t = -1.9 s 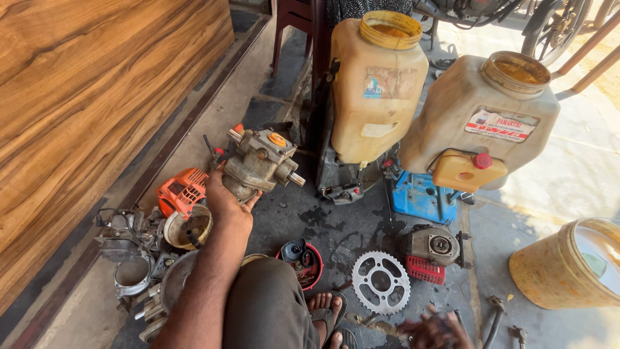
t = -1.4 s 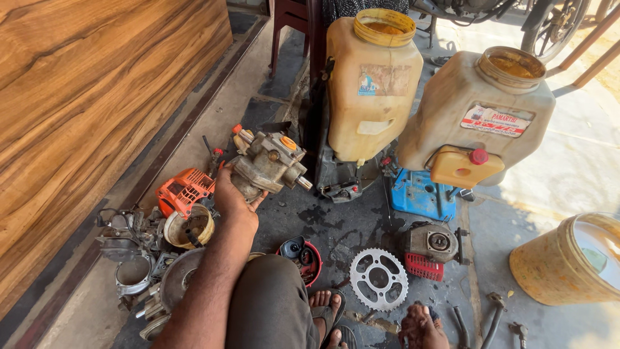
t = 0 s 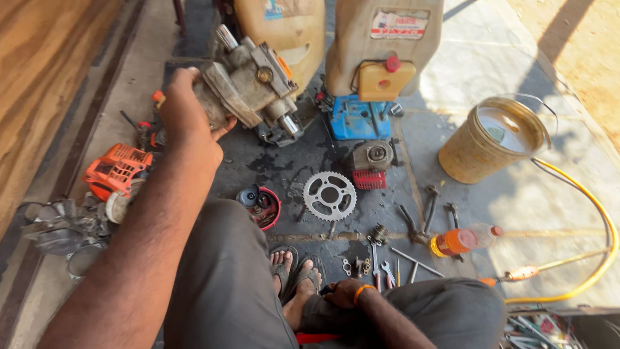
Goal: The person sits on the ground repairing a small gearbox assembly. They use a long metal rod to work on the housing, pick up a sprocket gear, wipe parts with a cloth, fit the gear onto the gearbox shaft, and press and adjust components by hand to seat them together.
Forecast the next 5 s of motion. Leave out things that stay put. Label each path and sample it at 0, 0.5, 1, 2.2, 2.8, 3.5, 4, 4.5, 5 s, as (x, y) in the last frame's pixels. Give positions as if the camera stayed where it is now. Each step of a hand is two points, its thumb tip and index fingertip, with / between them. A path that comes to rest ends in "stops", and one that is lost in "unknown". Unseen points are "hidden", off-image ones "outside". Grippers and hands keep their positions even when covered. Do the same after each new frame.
metal gearbox with orange cap: (247, 85) (240, 114) (295, 131) (356, 118) (341, 136) (336, 171) (341, 188) (340, 196) (346, 182)
dirty reddish-brown rag: (331, 289) (331, 277) stops
left hand: (193, 71)/(210, 76) (194, 98)/(205, 97) (248, 106)/(264, 103) (312, 110)/(325, 108) (299, 109)/(308, 104) (343, 163)/(345, 136) (349, 184)/(354, 156) (348, 187)/(353, 162) (322, 149)/(322, 154)
right hand: (316, 295)/(323, 288) (321, 284)/(325, 276) (353, 188)/(334, 185) (370, 173)/(386, 153) (362, 181)/(365, 175) (375, 192)/(379, 175) (365, 201)/(366, 195) (371, 210)/(372, 226) (362, 195)/(366, 177)

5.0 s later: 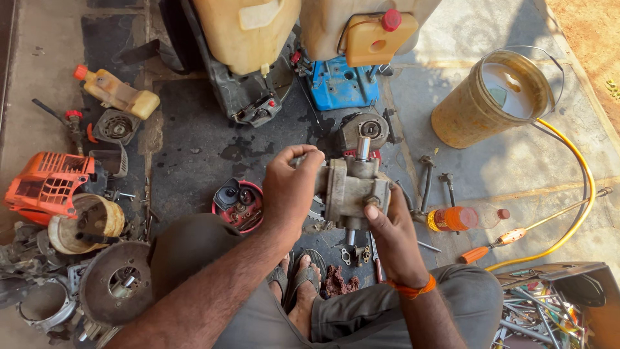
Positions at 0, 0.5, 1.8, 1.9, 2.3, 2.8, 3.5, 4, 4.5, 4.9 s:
metal gearbox with orange cap: (351, 192) (370, 181) (354, 183) (351, 182) (342, 177) (334, 173) (327, 169) (309, 165) (304, 165) (330, 169)
left hand: (318, 154)/(316, 155) (349, 117)/(300, 104) (345, 205)/(362, 147) (343, 207)/(365, 154) (355, 195)/(337, 155) (355, 183)/(328, 157) (344, 176)/(326, 150) (323, 170)/(306, 147) (323, 168)/(304, 151) (345, 179)/(328, 151)
right hand: (374, 211)/(371, 178) (352, 196)/(384, 163) (365, 171)/(368, 147) (367, 168)/(369, 147) (327, 252)/(342, 247) (324, 274)/(324, 261) (462, 297)/(446, 282) (375, 343)/(364, 336) (412, 330)/(418, 327) (417, 321)/(425, 316)

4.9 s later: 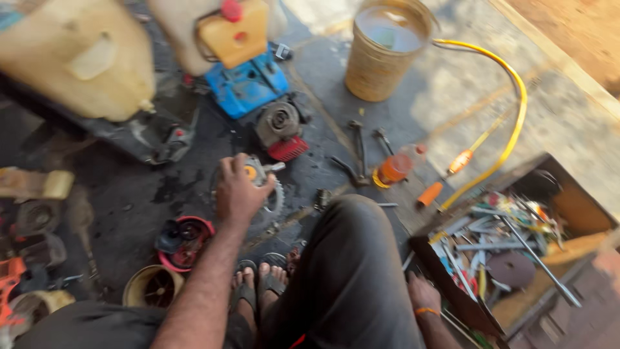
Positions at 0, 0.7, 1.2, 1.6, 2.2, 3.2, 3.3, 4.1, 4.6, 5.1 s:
metal gearbox with orange cap: (252, 174) (270, 171) (273, 169) (272, 170) (278, 170) (277, 170) (277, 170) (278, 173) (273, 175) (270, 171)
long T-handle socket wrench: hidden hidden hidden (436, 131) (290, 139) (292, 137) (290, 136) (295, 128) (277, 134) (290, 122)
left hand: (271, 177)/(243, 158) (290, 177)/(261, 153) (293, 175)/(263, 152) (293, 174)/(263, 151) (302, 181)/(269, 149) (302, 179)/(266, 152) (302, 178)/(267, 153) (303, 180)/(273, 155) (299, 181)/(269, 161) (297, 177)/(264, 152)
right hand: (402, 277)/(409, 268) (436, 200)/(442, 205) (526, 161)/(515, 174) (534, 84)/(493, 125) (324, 52)/(315, 110) (324, 64)/(303, 79) (313, 63)/(290, 70) (309, 60)/(308, 47) (293, 75)/(291, 64) (306, 52)/(304, 40)

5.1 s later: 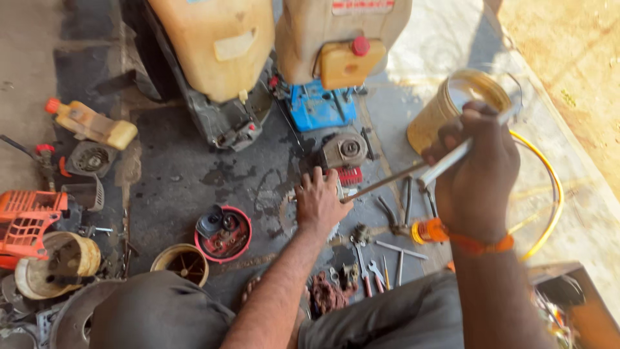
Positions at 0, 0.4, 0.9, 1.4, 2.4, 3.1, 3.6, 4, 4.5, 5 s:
metal gearbox with orange cap: (327, 192) (328, 192) (327, 197) (328, 196) (331, 197) (327, 199) (330, 207) stops
long T-handle socket wrench: (418, 167) (414, 168) (417, 171) (420, 171) (429, 169) (424, 171) (426, 194) (431, 192) (437, 155) (426, 149)
left hand: (351, 206)/(328, 172) (350, 206)/(326, 174) (350, 209)/(327, 180) (352, 210)/(328, 181) (355, 211)/(329, 180) (352, 213)/(327, 178) (351, 229)/(343, 188) (348, 223)/(343, 184) (347, 223)/(341, 187) (347, 217)/(340, 183)
right hand: (470, 116)/(466, 104) (467, 121)/(466, 100) (466, 122)/(469, 103) (468, 128)/(469, 103) (488, 109)/(477, 101) (470, 124)/(467, 124) (461, 166)/(432, 174) (534, 124)/(482, 180) (552, 110)/(498, 127) (511, 104)/(484, 107)

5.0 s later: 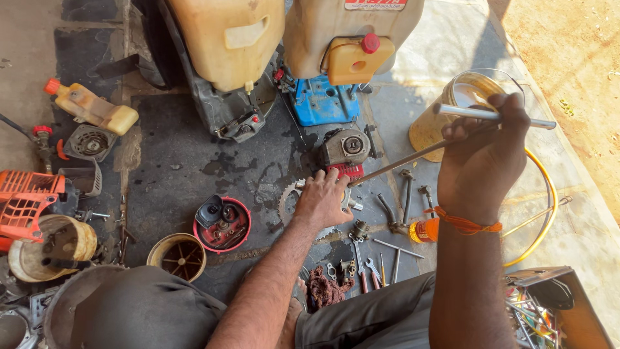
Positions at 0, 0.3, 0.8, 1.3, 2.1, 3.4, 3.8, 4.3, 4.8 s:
long T-handle socket wrench: (434, 147) (421, 150) (421, 139) (416, 126) (434, 133) (468, 222) (468, 197) (427, 158) (416, 150)
left hand: (347, 213)/(341, 179) (347, 213)/(341, 179) (347, 210)/(337, 179) (351, 211)/(335, 180) (344, 218)/(340, 179) (356, 197)/(322, 167) (340, 214)/(329, 178) (350, 215)/(331, 186) (353, 214)/(332, 189)
right hand: (522, 106)/(495, 108) (486, 99)/(483, 82) (485, 81)/(476, 78) (467, 69)/(468, 84) (507, 90)/(476, 85) (557, 186)/(519, 197) (579, 165)/(533, 179) (510, 102)/(485, 115) (471, 90)/(466, 77)

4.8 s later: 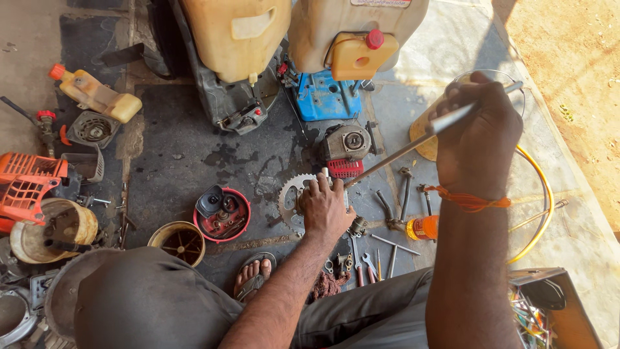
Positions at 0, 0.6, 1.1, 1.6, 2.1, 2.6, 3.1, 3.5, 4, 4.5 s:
metal gearbox with orange cap: (329, 199) (328, 200) (327, 202) (328, 204) (325, 202) (314, 199) (313, 200) (317, 201) stops
long T-handle socket wrench: (417, 143) (417, 147) (420, 135) (438, 164) (412, 156) (475, 173) (448, 182) (415, 146) (409, 139) (407, 139)
left hand: (352, 209)/(332, 183) (350, 210)/(331, 188) (352, 216)/(331, 189) (342, 222)/(339, 189) (341, 224)/(342, 172) (308, 216)/(318, 169) (337, 209)/(311, 181) (337, 213)/(318, 180) (344, 215)/(322, 185) (343, 212)/(324, 184)
right hand: (472, 86)/(468, 73) (479, 80)/(472, 84) (468, 78)/(469, 106) (440, 126)/(432, 121) (474, 92)/(441, 116) (582, 123)/(518, 147) (580, 141)/(512, 174) (531, 104)/(475, 143) (475, 79)/(463, 84) (469, 78)/(459, 74)

